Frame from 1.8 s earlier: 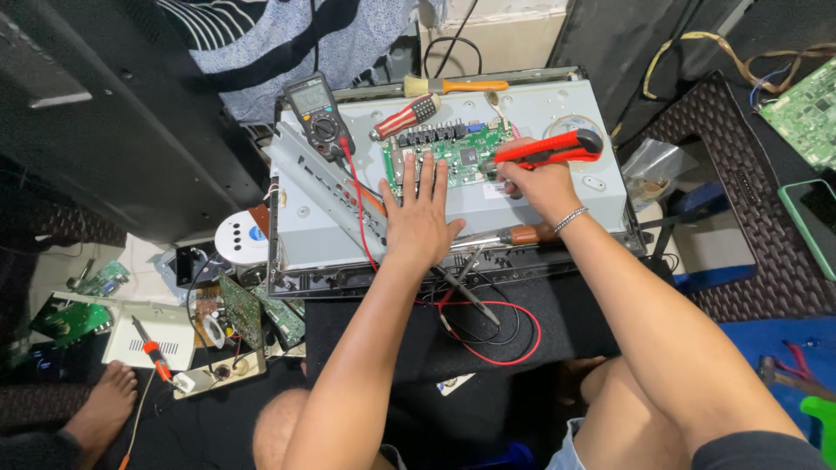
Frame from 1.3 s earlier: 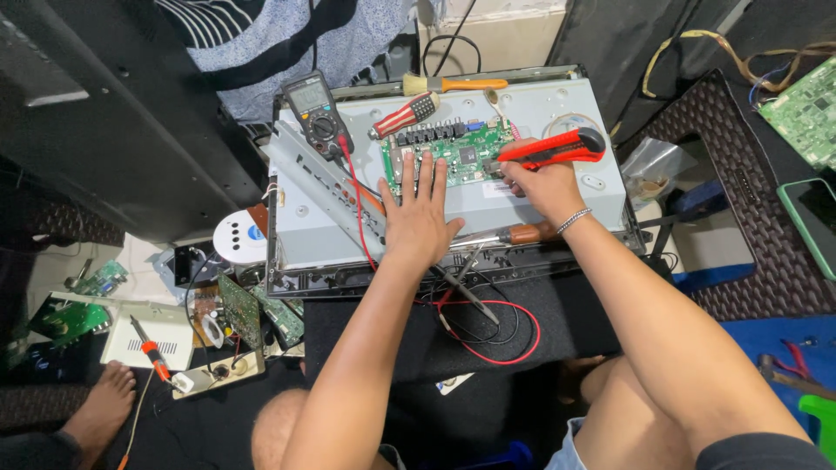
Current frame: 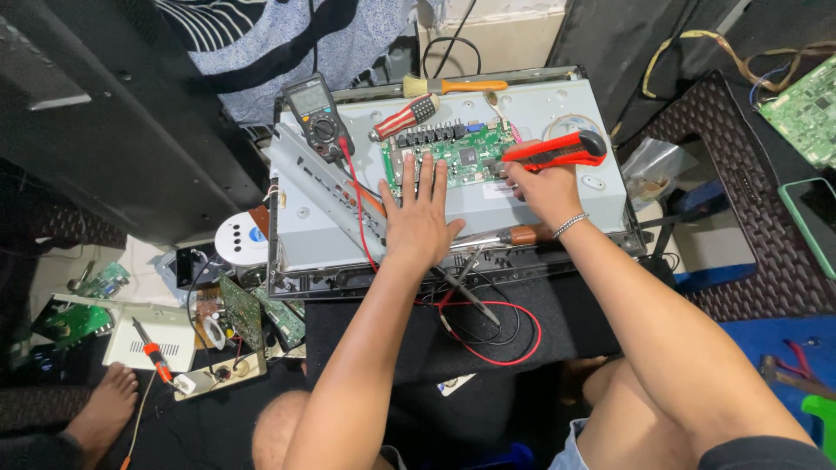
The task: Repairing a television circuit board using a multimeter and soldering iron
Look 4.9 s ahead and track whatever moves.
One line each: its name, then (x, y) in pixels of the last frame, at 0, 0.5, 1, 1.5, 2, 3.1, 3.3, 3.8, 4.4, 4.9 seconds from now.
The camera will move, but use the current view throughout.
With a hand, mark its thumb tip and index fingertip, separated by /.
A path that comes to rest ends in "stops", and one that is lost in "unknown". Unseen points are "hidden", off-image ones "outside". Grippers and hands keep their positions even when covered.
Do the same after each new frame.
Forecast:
red utility knife: (549, 153) (549, 160) (552, 158) (551, 166) (553, 165) (542, 133) (541, 129) (549, 142) stops
pink and white toothbrush: (513, 132) (513, 132) (513, 132) (513, 132) (513, 132) (513, 132) (513, 132) (513, 132) (529, 128) (504, 220)
right hand: (508, 167)/(505, 156) (502, 172)/(501, 160) (505, 172)/(507, 166) (503, 169)/(504, 165) (505, 172)/(507, 161) (550, 157)/(563, 156) (541, 150)/(554, 139) (533, 163)/(544, 152) (543, 152)/(556, 145) (515, 232)/(529, 220)

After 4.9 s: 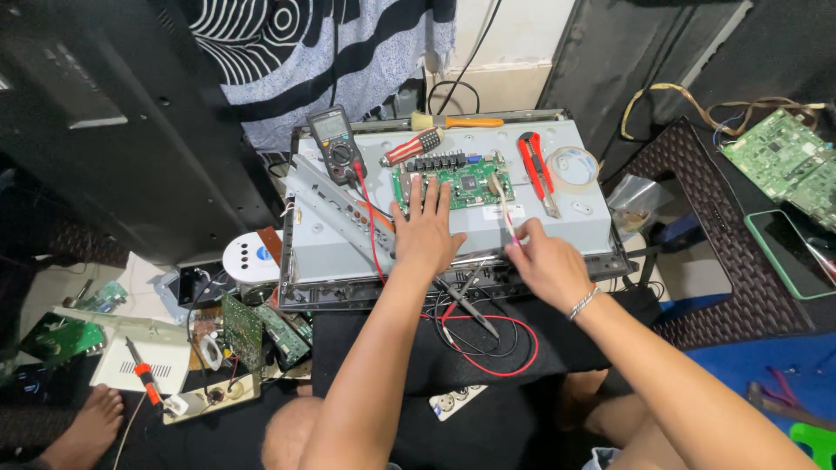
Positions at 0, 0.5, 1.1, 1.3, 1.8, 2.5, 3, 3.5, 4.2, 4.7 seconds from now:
pink and white toothbrush: (507, 218) (500, 220) (491, 222) (492, 229) (500, 211) (518, 185) (505, 189) (515, 198) (521, 215) (521, 209)
right hand: (510, 251)/(522, 240) (499, 261)/(496, 229) (491, 268)/(488, 237) (487, 278)/(487, 246) (500, 254)/(495, 221) (546, 209)/(532, 199) (523, 210)/(512, 200) (535, 213)/(527, 207) (534, 229)/(525, 225) (531, 223)/(524, 217)

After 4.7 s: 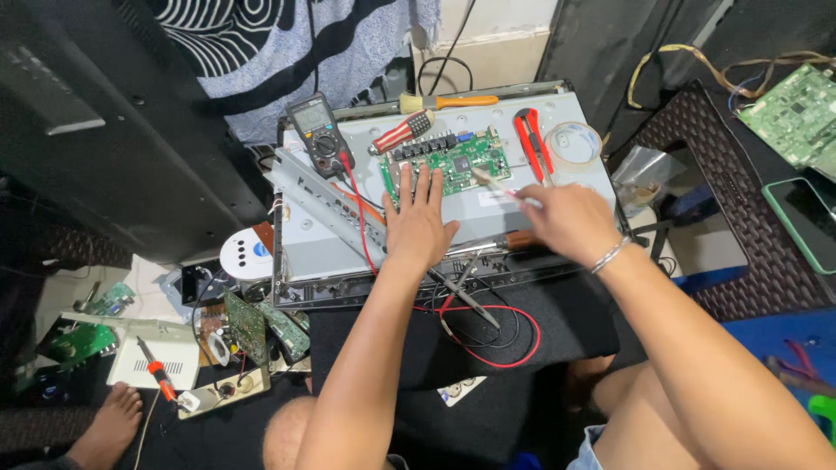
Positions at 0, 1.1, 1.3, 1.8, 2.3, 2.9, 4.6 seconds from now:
pink and white toothbrush: (515, 196) (492, 216) (525, 178) (496, 204) (495, 224) (526, 178) (519, 194)
left hand: (456, 224)/(436, 174) (456, 224)/(436, 173) (457, 224)/(437, 174) (456, 225)/(436, 173) (455, 225)/(435, 173) (455, 225)/(436, 173) (419, 187)/(407, 165)
right hand: (529, 207)/(522, 200) (502, 238)/(495, 214) (529, 203)/(528, 181) (505, 235)/(503, 214) (505, 243)/(500, 224) (529, 199)/(526, 182) unknown

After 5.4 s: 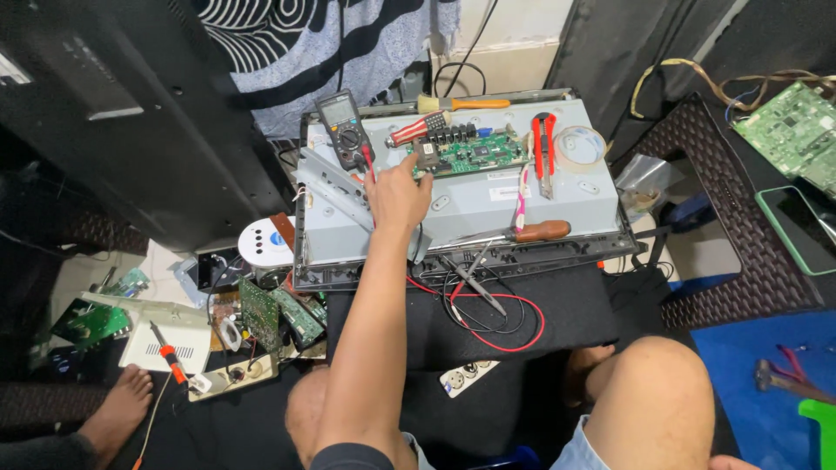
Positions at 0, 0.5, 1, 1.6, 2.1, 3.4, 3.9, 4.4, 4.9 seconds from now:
green TV circuit board with black jacks: (470, 151) (468, 151) (465, 142) (471, 151) (476, 183) (483, 187) (487, 183) (492, 186) (486, 191)
left hand: (427, 177)/(418, 159) (402, 176)/(415, 166) (404, 172)/(416, 150) (421, 163)/(412, 152) (420, 202)/(414, 191) (430, 214)/(421, 200) (431, 212)/(431, 176) (450, 215)/(448, 179) (450, 216)/(448, 180)

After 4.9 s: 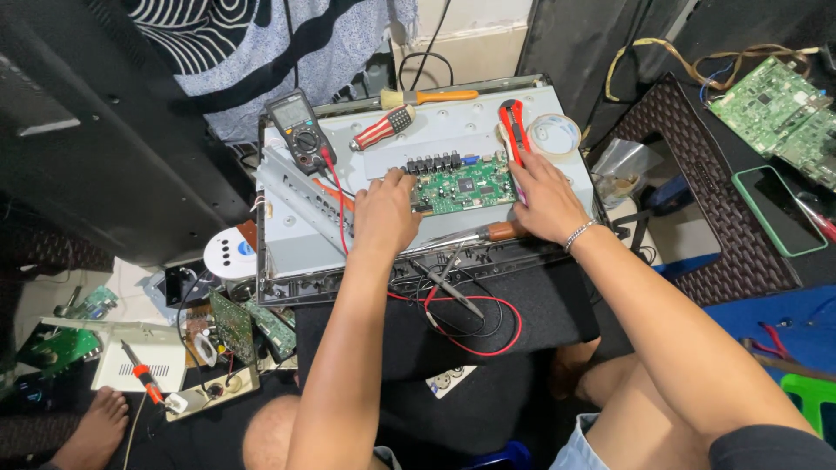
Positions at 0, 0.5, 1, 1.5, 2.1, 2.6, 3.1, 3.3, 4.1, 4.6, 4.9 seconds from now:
orange and black soldering iron: hidden hidden hidden (573, 235) (614, 221) (746, 133) (600, 129) (568, 136) (519, 167) (523, 160) (524, 161)
left hand: (417, 219)/(413, 181) (431, 213)/(414, 175) (438, 212)/(423, 183) (436, 211)/(421, 179) (428, 213)/(410, 180) (417, 237)/(412, 225) (425, 251)/(428, 242) (425, 247)/(429, 245) (446, 227)/(449, 232) (426, 209)/(417, 191) (430, 248)/(432, 245)
right hand: (517, 207)/(510, 165) (569, 146)/(571, 124) (633, 209)/(624, 218) (595, 226)/(584, 232) (628, 223)/(625, 229) (777, 134)/(737, 145) (604, 123)/(591, 108) (567, 138)/(559, 119) (504, 182)/(502, 155) (516, 170)/(504, 153) (524, 169)/(509, 152)

